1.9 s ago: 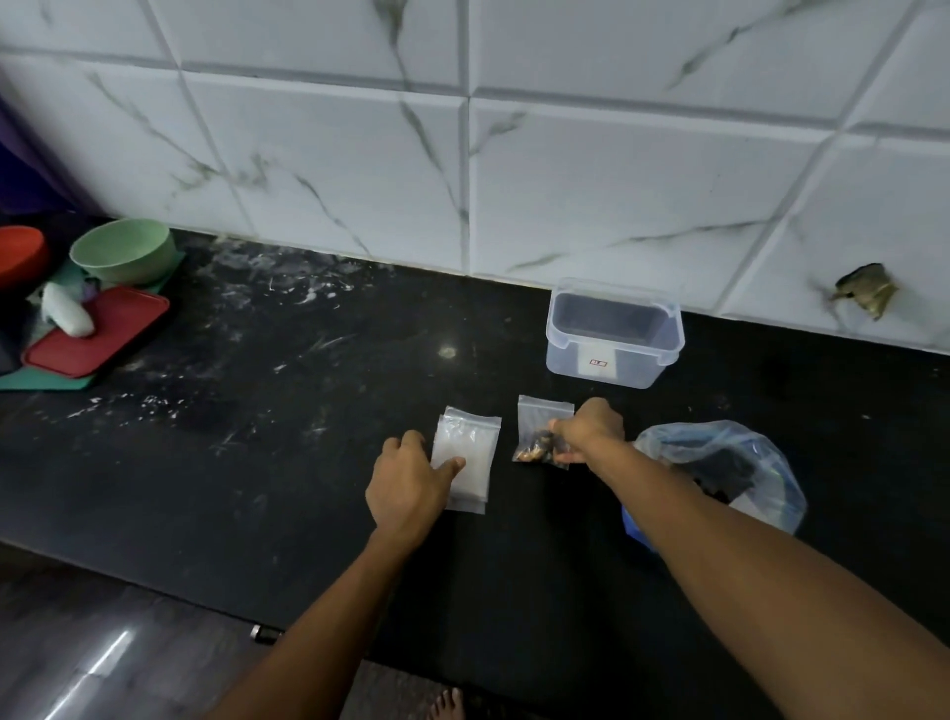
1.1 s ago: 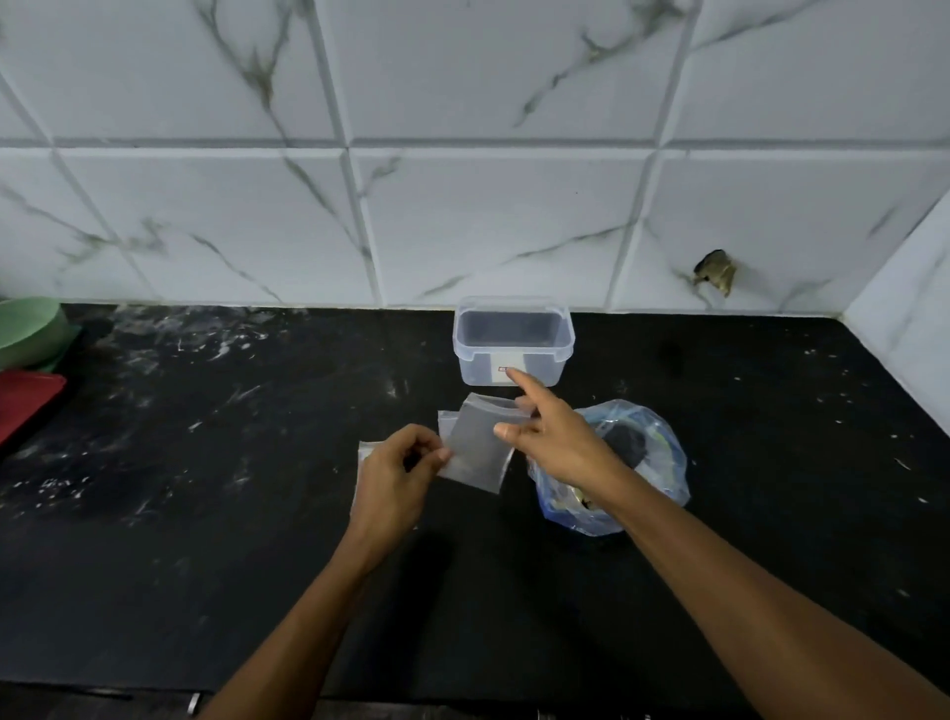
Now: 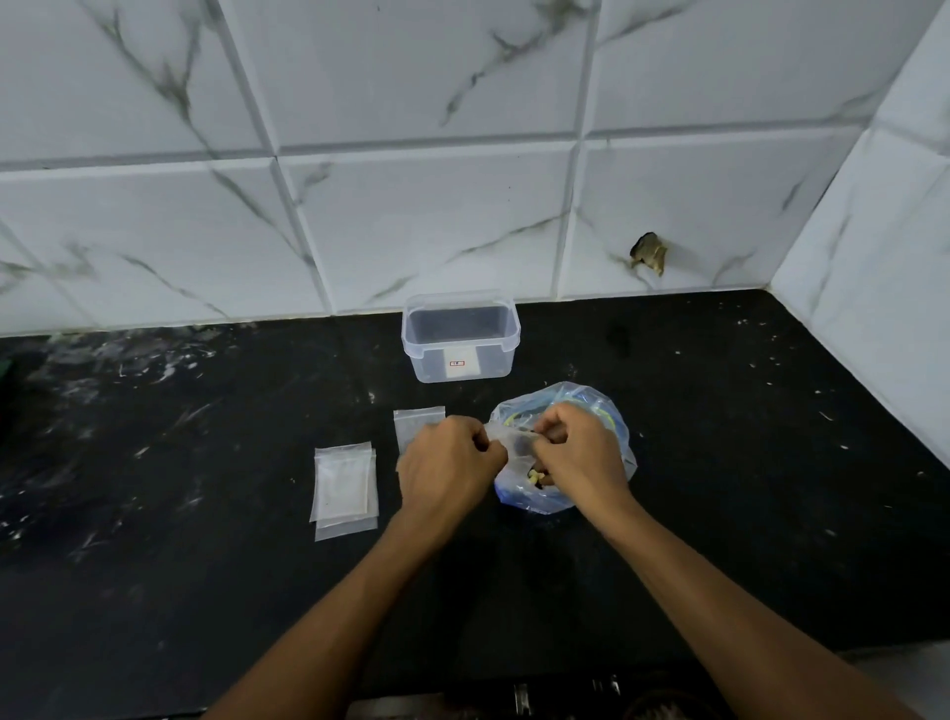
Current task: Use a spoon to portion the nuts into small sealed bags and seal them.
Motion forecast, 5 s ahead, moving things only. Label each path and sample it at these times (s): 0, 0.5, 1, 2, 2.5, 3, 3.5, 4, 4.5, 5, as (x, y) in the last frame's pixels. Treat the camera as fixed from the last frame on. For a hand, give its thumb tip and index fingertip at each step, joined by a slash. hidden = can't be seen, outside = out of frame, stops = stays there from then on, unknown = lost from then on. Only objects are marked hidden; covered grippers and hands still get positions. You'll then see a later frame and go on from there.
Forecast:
small clear zip bag: (512, 450) (515, 448) (491, 443) (528, 493) (519, 485) (520, 451) (513, 444) (510, 465) (507, 460) (517, 446)
small wooden spoon: hidden hidden (569, 457) (554, 464) (559, 461) (572, 416) (551, 408) (569, 434) (559, 452) (573, 416)
left hand: (497, 437)/(490, 453) (555, 478)/(512, 403) (533, 473)/(492, 407) (567, 531)/(543, 447) (558, 516)/(521, 441) (556, 468)/(510, 414) (553, 458)/(508, 417) (547, 476)/(504, 435) (540, 474)/(503, 433) (559, 466)/(513, 418)
right hand: (536, 436)/(534, 434) (524, 436)/(531, 437) (589, 438)/(592, 440) (584, 456)/(572, 462) (594, 458)/(582, 458) (621, 407)/(608, 414) (585, 430)/(580, 427) (588, 434)/(584, 448) (598, 451)/(588, 449) (622, 406)/(608, 414)

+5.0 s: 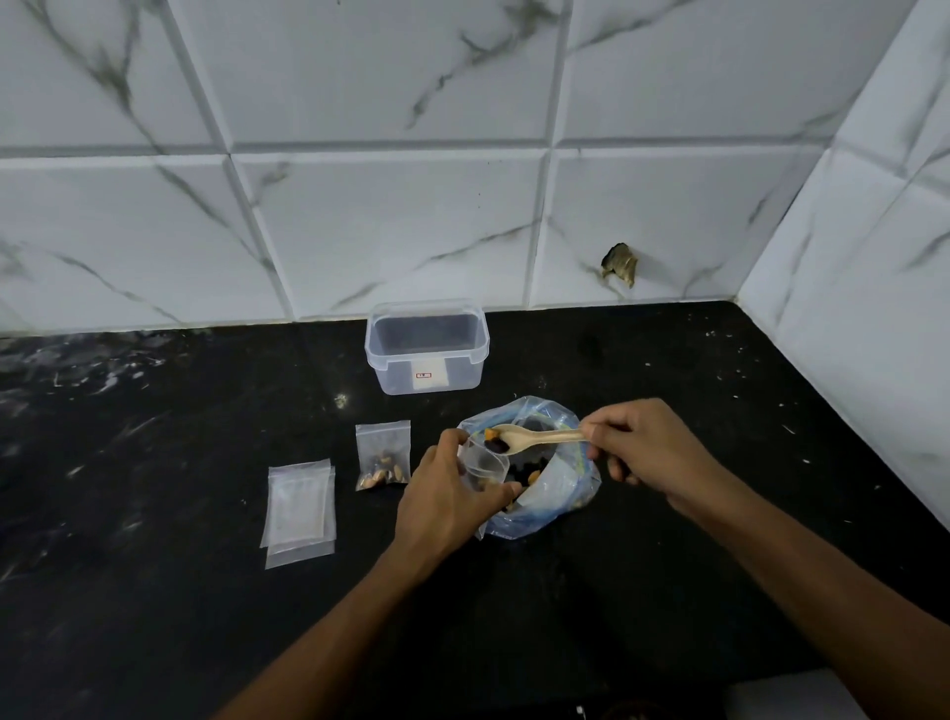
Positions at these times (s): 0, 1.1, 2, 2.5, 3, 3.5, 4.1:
small clear zip bag: (481, 468) (466, 472) (475, 488) (468, 474) (476, 469) (477, 466) (470, 488)
small wooden spoon: (539, 436) (535, 426) (515, 473) (546, 453) (513, 445) (503, 446) (522, 466)
left hand: (523, 490)/(478, 437) (502, 492)/(456, 441) (505, 502)/(476, 465) (500, 492)/(471, 451) (511, 480)/(473, 447) (508, 480)/(471, 446) (498, 504)/(471, 469)
right hand: (588, 427)/(574, 435) (590, 403)/(576, 415) (538, 463)/(527, 474) (592, 448)/(577, 451) (549, 428)/(541, 441) (545, 465)/(533, 453) (549, 453)/(545, 469)

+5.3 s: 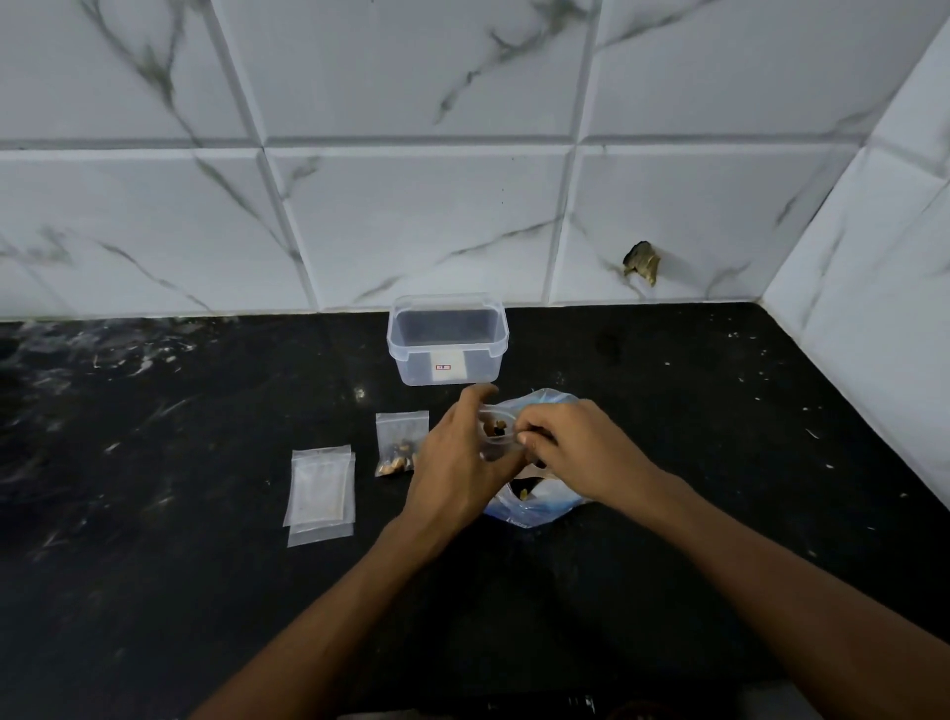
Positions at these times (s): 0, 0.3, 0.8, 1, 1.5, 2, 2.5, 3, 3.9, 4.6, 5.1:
small clear zip bag: (497, 432) (513, 454) (506, 415) (512, 402) (510, 423) (512, 427) (507, 431) (491, 432) (378, 470) (385, 465) (375, 457)
left hand: (533, 446)/(498, 390) (483, 432)/(490, 430) (500, 410)/(490, 352) (482, 429)/(501, 424) (490, 398)/(510, 390) (497, 397)/(511, 395) (498, 398)/(501, 406) (469, 401)/(475, 403) (368, 441)/(371, 448) (351, 432)/(355, 424) (326, 499)/(284, 502)
right hand: (520, 432)/(514, 440) (537, 433)/(526, 435) (527, 407)/(530, 403) (542, 394)/(546, 391) (531, 407)/(523, 405) (519, 404)/(518, 405) (516, 403)/(518, 405) (526, 402)/(522, 404) (420, 447)/(414, 446) (432, 435)/(430, 429) (396, 516)/(383, 485)

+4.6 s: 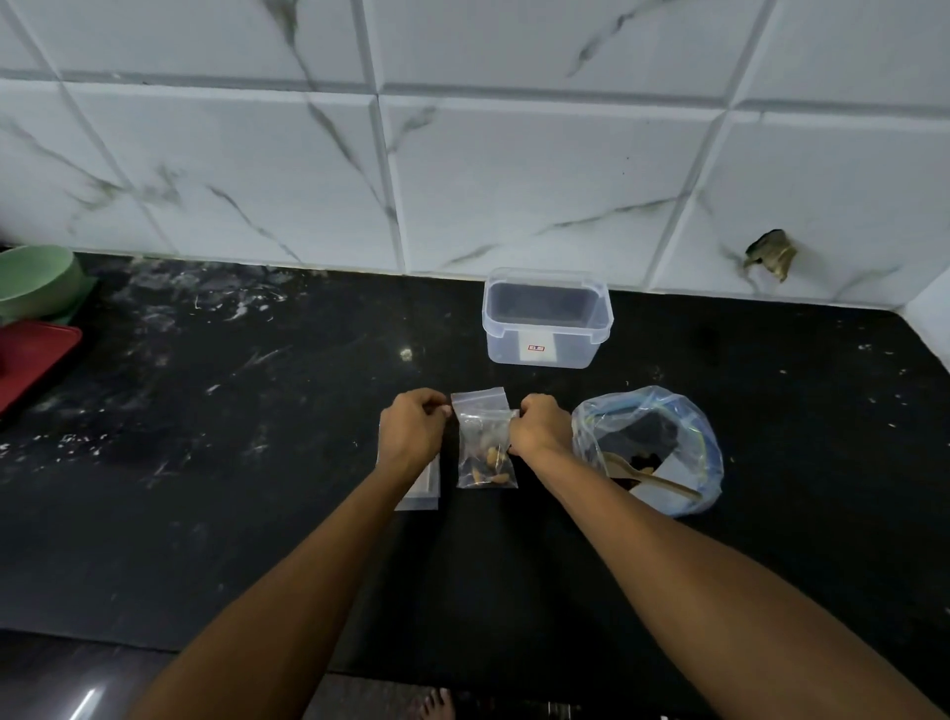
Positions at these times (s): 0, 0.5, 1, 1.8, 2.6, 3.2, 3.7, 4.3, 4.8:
small clear zip bag: (487, 450) (487, 444) (508, 448) stops
small clear zip bag: (423, 482) (423, 482) (404, 459) (602, 439) (709, 471) (699, 486) (691, 442) (659, 484) (662, 519)
left hand: (443, 407)/(445, 398) (412, 470)/(370, 466) (385, 466)/(379, 466) (542, 416)/(534, 417) (649, 441)/(662, 464) (626, 457)/(628, 476) (686, 467)/(638, 379) (637, 512)/(605, 428) (649, 562)/(627, 473)
right hand: (522, 420)/(519, 413) (484, 499)/(471, 466) (483, 489)/(471, 454) (609, 414)/(608, 423) (659, 455)/(645, 462) (674, 450)/(676, 450) (676, 414)/(675, 412) (675, 491)/(677, 467) (676, 461)/(669, 459)

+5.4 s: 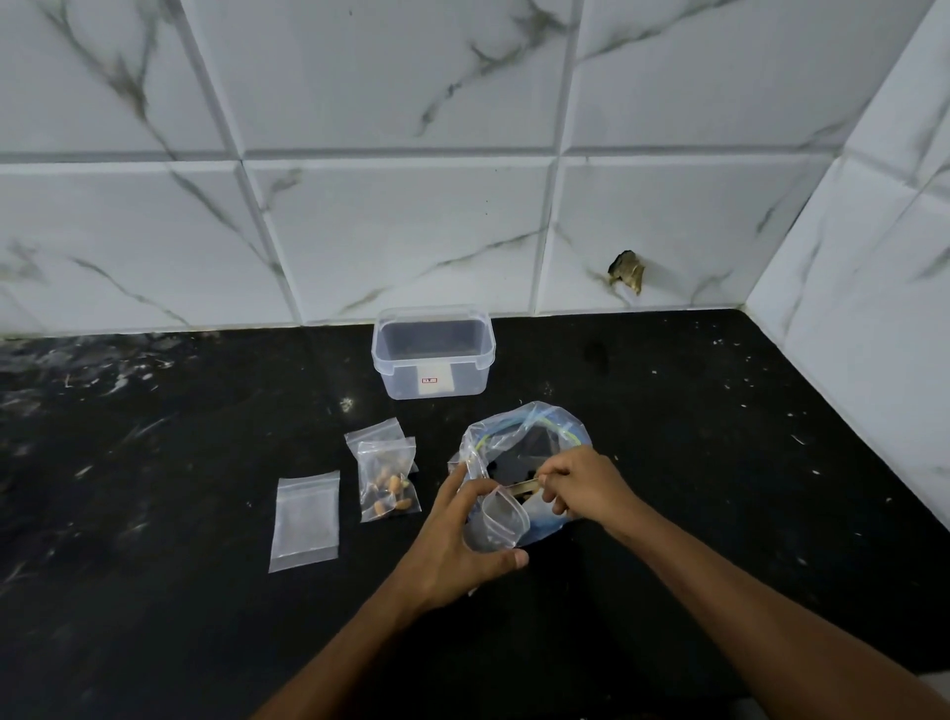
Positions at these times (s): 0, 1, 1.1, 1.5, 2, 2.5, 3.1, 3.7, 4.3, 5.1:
small clear zip bag: (497, 520) (487, 469) (484, 466) (478, 500) (486, 492) (480, 474) (483, 469) (482, 488) (477, 480) (484, 480)
small wooden spoon: (525, 485) (513, 455) (502, 452) (559, 451) (527, 487) (554, 449) (504, 470) (541, 470) (539, 482) (508, 473)
left hand: (530, 564)/(514, 485) (524, 488)/(484, 441) (524, 485)/(482, 436) (506, 516)/(474, 463) (520, 510)/(487, 462) (508, 494)/(471, 438) (512, 490)/(476, 442) (516, 507)/(482, 466) (511, 501)/(478, 460) (513, 497)/(479, 453)
right hand: (548, 475)/(536, 484) (536, 464)/(526, 467) (534, 493)/(524, 483) (583, 443)/(577, 456) (550, 477)/(536, 485) (598, 446)/(582, 453) (529, 479)/(521, 481) (563, 467)/(558, 479) (577, 479)/(565, 479) (539, 468)/(529, 478)

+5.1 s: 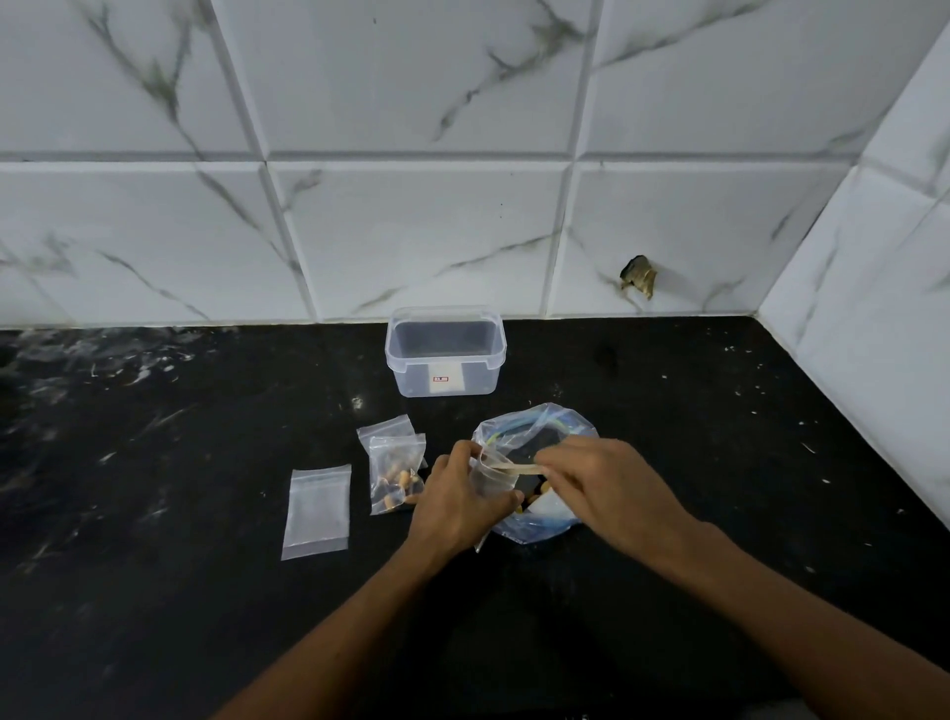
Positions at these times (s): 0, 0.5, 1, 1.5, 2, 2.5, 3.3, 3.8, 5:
small clear zip bag: (493, 477) (492, 481) (492, 479) (489, 477) (492, 480) (482, 473) (488, 441) (478, 463) (469, 486)
small wooden spoon: (517, 468) (558, 458) (532, 477) (566, 458) (529, 463) (534, 438) (529, 470) (526, 492) (526, 492)
left hand: (521, 494)/(488, 450) (522, 500)/(491, 458) (519, 494)/(495, 456) (513, 497)/(486, 452) (518, 495)/(490, 453) (521, 494)/(483, 453) (522, 454)/(476, 418) (456, 431)/(465, 431) (445, 455)/(451, 464)
right hand: (547, 465)/(537, 475) (586, 454)/(583, 469) (555, 469)/(543, 483) (614, 461)/(597, 464) (568, 450)/(556, 457) (577, 436)/(567, 437) (493, 450)/(493, 435) (497, 433)/(487, 434) (497, 457)/(496, 464)

